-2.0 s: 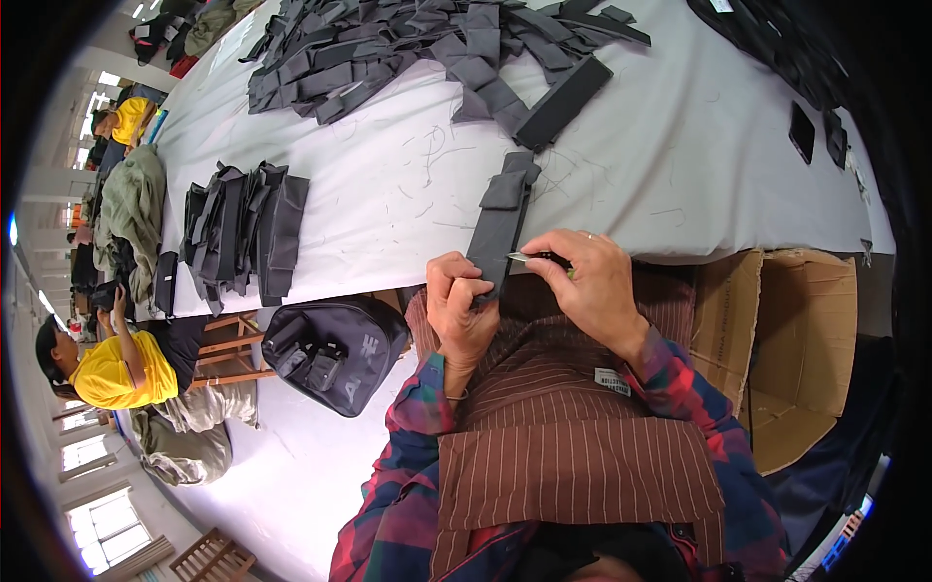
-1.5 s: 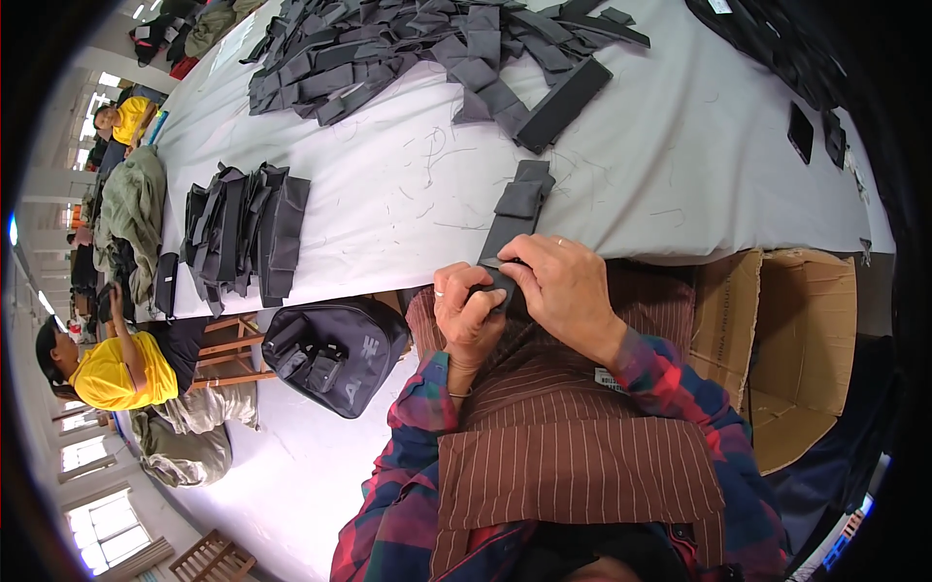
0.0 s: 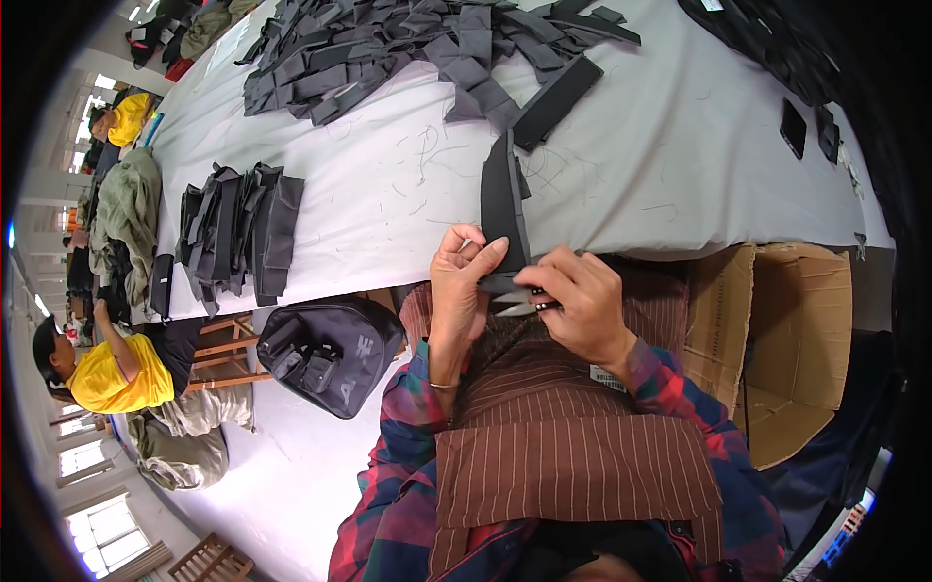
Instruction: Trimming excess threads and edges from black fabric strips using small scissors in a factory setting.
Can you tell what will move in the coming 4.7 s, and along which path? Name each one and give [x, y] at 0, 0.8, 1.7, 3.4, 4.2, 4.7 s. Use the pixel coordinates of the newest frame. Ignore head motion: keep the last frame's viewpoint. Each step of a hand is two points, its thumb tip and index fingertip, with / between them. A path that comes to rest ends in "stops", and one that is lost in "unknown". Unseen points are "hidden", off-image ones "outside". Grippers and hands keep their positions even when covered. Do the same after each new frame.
black fabric strip: [504, 215] [518, 218] [506, 215] [505, 314] [519, 320] [522, 322]
small thread scissors with green cord: [530, 301] [540, 250] [558, 276] [551, 241] [534, 230] [525, 219]
left hand: [502, 246]/[480, 239] [504, 240]/[497, 239] [511, 248]/[495, 240] [481, 247]/[512, 238] [498, 257]/[509, 223] [483, 246]/[504, 239]
right hand: [542, 295]/[527, 282] [531, 255]/[527, 236] [557, 282]/[558, 268] [554, 243]/[547, 216] [534, 233]/[530, 213] [519, 234]/[514, 218]

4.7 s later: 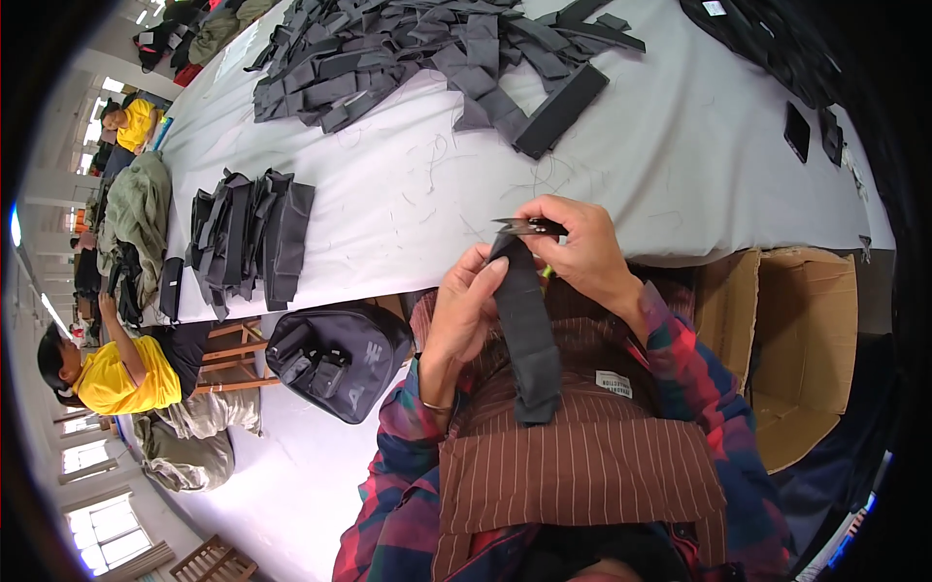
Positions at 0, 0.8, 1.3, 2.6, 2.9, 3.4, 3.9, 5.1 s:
black fabric strip: [529, 329] [509, 324] [538, 354] [471, 253] [475, 254] [458, 245] [474, 256] [477, 243]
small thread scissors with green cord: [532, 227] [546, 284] [536, 266] [531, 319] [547, 303] [563, 263] hidden [539, 250]
left hand: [491, 254]/[511, 246] [475, 251]/[490, 248] [537, 307]/[529, 276] [457, 249]/[452, 239] [464, 253]/[442, 232] [484, 271]/[427, 226] [512, 287]/[453, 240] [484, 262]/[454, 219]
right hand: [526, 242]/[521, 226] [545, 290]/[546, 277] [522, 271]/[524, 258] [551, 308]/[543, 303] [570, 296]/[557, 292] [552, 277]/[550, 251] [517, 263]/[529, 259] [546, 256]/[538, 235]

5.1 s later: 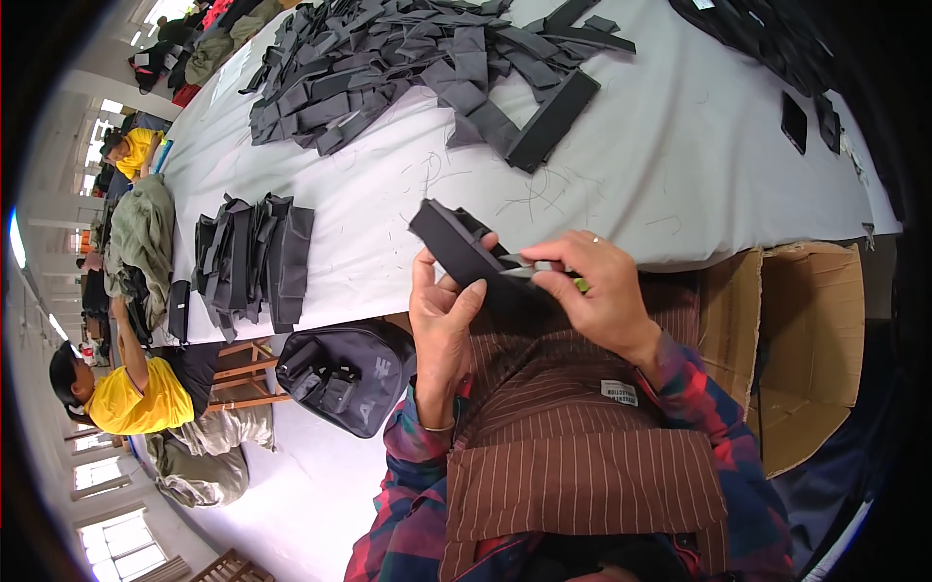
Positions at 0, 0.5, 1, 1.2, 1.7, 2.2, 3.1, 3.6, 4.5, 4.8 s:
black fabric strip: [473, 262] [500, 279] [518, 311] [523, 317] [493, 275] [492, 278] [492, 301] [487, 285] [492, 279] [497, 281]
small thread scissors with green cord: [534, 266] [529, 253] [517, 252] [521, 247] [540, 250] [568, 229] [519, 292] [536, 305] [524, 294] [515, 300]
left hand: [481, 281]/[450, 239] [490, 287]/[471, 250] [510, 293]/[494, 250] [514, 298]/[499, 254] [492, 304]/[495, 264] [485, 308]/[496, 273] [482, 296]/[498, 282] [488, 299]/[481, 249] [502, 312]/[485, 243] [504, 318]/[496, 248]
right hand: [542, 272]/[532, 252] [535, 257]/[532, 243] [525, 257]/[519, 237] [528, 250]/[521, 232] [558, 260]/[513, 254] [569, 232]/[546, 216] [537, 291]/[529, 283] [536, 306]/[532, 298] [527, 298]/[527, 288] [524, 298]/[525, 289]

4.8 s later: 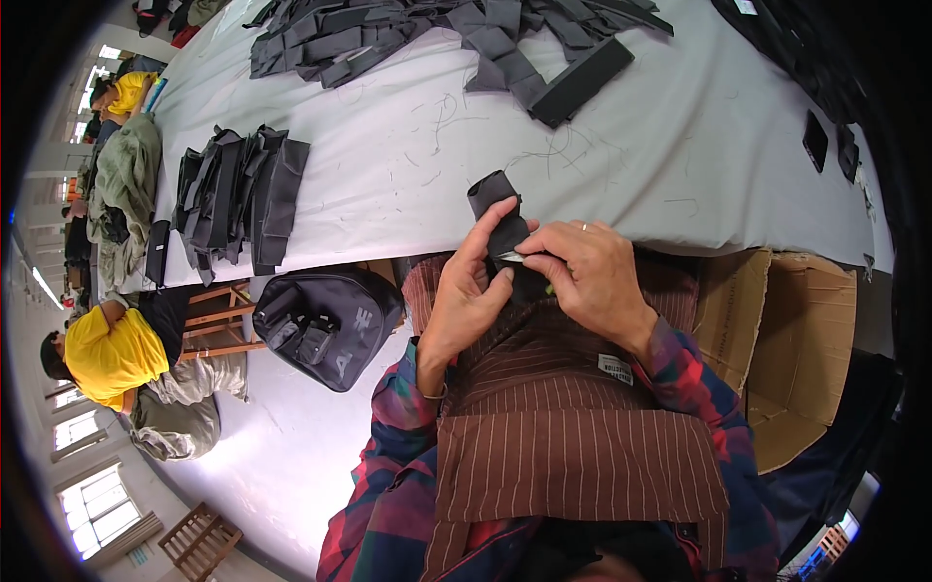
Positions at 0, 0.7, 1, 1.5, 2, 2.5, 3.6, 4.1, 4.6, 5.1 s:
black fabric strip: [505, 236] [486, 248] [489, 249] [504, 253] [507, 254] [516, 274] [518, 275] [486, 227] [495, 227] [501, 226]
small thread scissors with green cord: [524, 258] [549, 252] [548, 252] [553, 251] [589, 240] [572, 227] [543, 241] [563, 270] [555, 269] [541, 274]
left hand: [509, 276]/[510, 201] [510, 268]/[494, 221] [512, 269]/[497, 220] [527, 281]/[513, 225] [523, 280]/[505, 213] [526, 278]/[506, 207] [507, 244]/[517, 251] [509, 262]/[478, 262] [519, 265]/[484, 265] [521, 269]/[492, 261]
right hand: [535, 257]/[537, 247] [553, 256]/[548, 241] [549, 257]/[546, 245] [532, 250]/[542, 249] [585, 236]/[575, 217] [548, 238]/[548, 205] [567, 242]/[554, 227] [564, 280]/[562, 254] [562, 269]/[564, 256] [548, 276]/[549, 261]

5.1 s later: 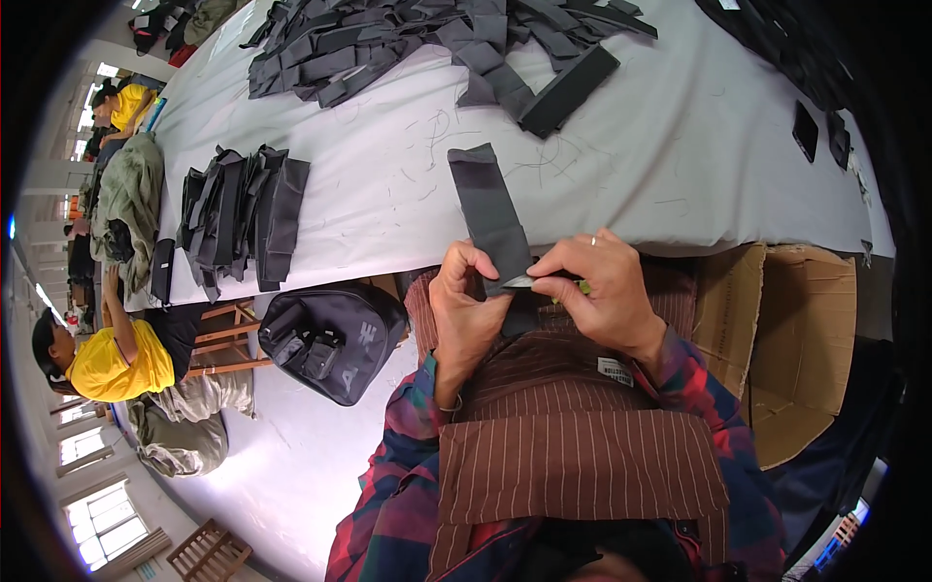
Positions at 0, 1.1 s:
small thread scissors with green cord: [536, 281] [554, 246]
left hand: [518, 277]/[489, 270] [508, 269]/[500, 247]
right hand: [543, 282]/[544, 268] [551, 255]/[555, 234]

